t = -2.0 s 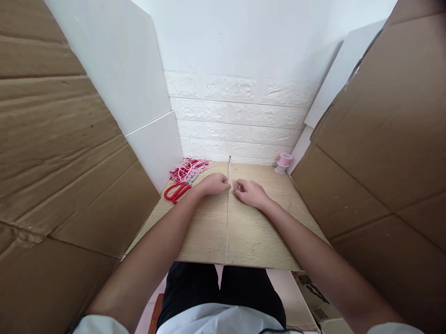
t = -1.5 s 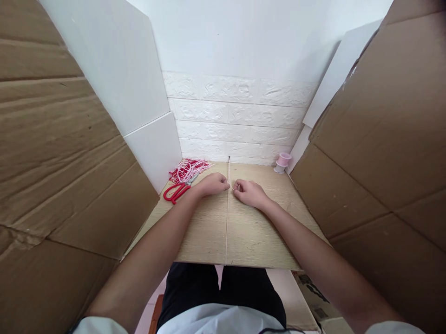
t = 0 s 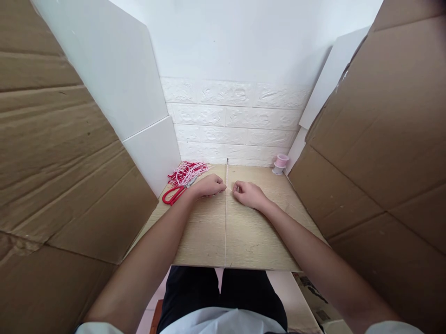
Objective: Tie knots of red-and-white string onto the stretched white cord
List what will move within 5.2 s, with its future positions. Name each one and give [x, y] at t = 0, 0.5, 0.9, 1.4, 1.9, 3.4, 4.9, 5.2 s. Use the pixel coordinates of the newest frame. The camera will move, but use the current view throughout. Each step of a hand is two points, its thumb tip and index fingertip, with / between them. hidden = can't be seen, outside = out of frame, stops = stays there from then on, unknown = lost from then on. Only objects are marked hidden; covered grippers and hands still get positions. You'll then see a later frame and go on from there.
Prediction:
thin pale pink string: [229, 189] [228, 190] [228, 188] [228, 185] [227, 186] [227, 183] [227, 182] [229, 180]
left hand: [223, 190]/[219, 192] [222, 190]/[217, 192] [220, 187]/[214, 189] [221, 184]/[222, 186] [226, 184]/[225, 187] [223, 182]/[221, 186] [219, 181]/[224, 183] [218, 183]/[225, 183]
right hand: [235, 193]/[235, 193] [235, 192]/[239, 195] [238, 191]/[241, 194] [235, 187]/[235, 186] [229, 185]/[229, 189] [231, 185]/[232, 187] [233, 183]/[229, 183] [242, 179]/[239, 178]

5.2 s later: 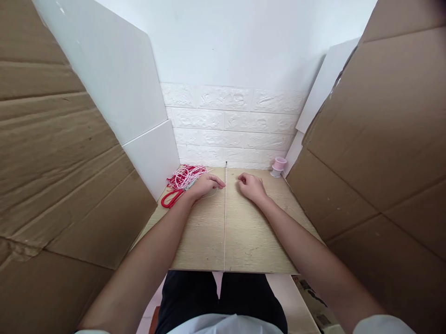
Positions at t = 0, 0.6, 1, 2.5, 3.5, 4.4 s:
thin pale pink string: [229, 183] [223, 190] [216, 195] [230, 187] [231, 189] [236, 181]
left hand: [218, 186]/[225, 186] [224, 190]/[228, 186] [227, 188]/[228, 188] [225, 183]/[218, 189] [218, 188]/[208, 193] [235, 184]/[233, 188]
right hand: [241, 182]/[239, 181] [227, 187]/[222, 181] [221, 191]/[220, 183] [244, 179]/[237, 175] [253, 194]/[253, 192] [246, 178]/[243, 175]

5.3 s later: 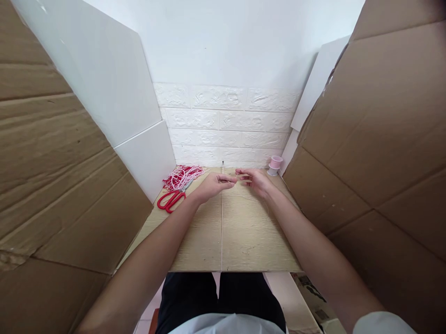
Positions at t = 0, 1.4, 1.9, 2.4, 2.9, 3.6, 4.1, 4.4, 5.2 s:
thin pale pink string: [235, 179] [232, 177] [224, 185] [224, 185] [225, 182] [223, 176] [228, 174] [228, 174] [235, 171]
left hand: [236, 185]/[238, 182] [226, 173]/[229, 183] [225, 172]/[227, 181] [225, 172]/[228, 182] [222, 170]/[224, 177] [217, 173]/[215, 183] [218, 175]/[216, 183] [218, 175]/[216, 183] [214, 172]/[215, 179]
right hand: [241, 171]/[236, 171] [247, 174]/[242, 169] [229, 188]/[226, 188] [229, 187]/[224, 188] [228, 191]/[228, 191] [231, 178]/[232, 180] [243, 174]/[244, 176] [245, 174]/[246, 176] [261, 167]/[261, 169]

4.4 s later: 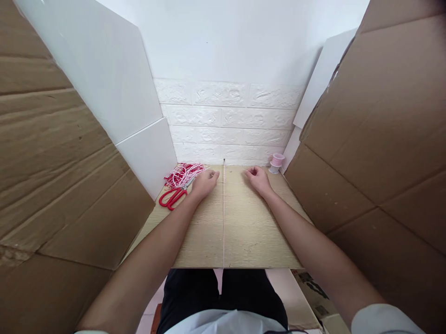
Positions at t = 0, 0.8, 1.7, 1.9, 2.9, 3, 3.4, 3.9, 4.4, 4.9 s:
right hand: [247, 171]/[247, 173] [262, 165]/[262, 167] [234, 191]/[235, 192] [234, 194]/[237, 194] [240, 197]/[244, 197] [240, 197]/[244, 197] [243, 197]/[247, 196] [242, 197]/[245, 197] [241, 198]/[245, 198] [235, 198]/[235, 199]

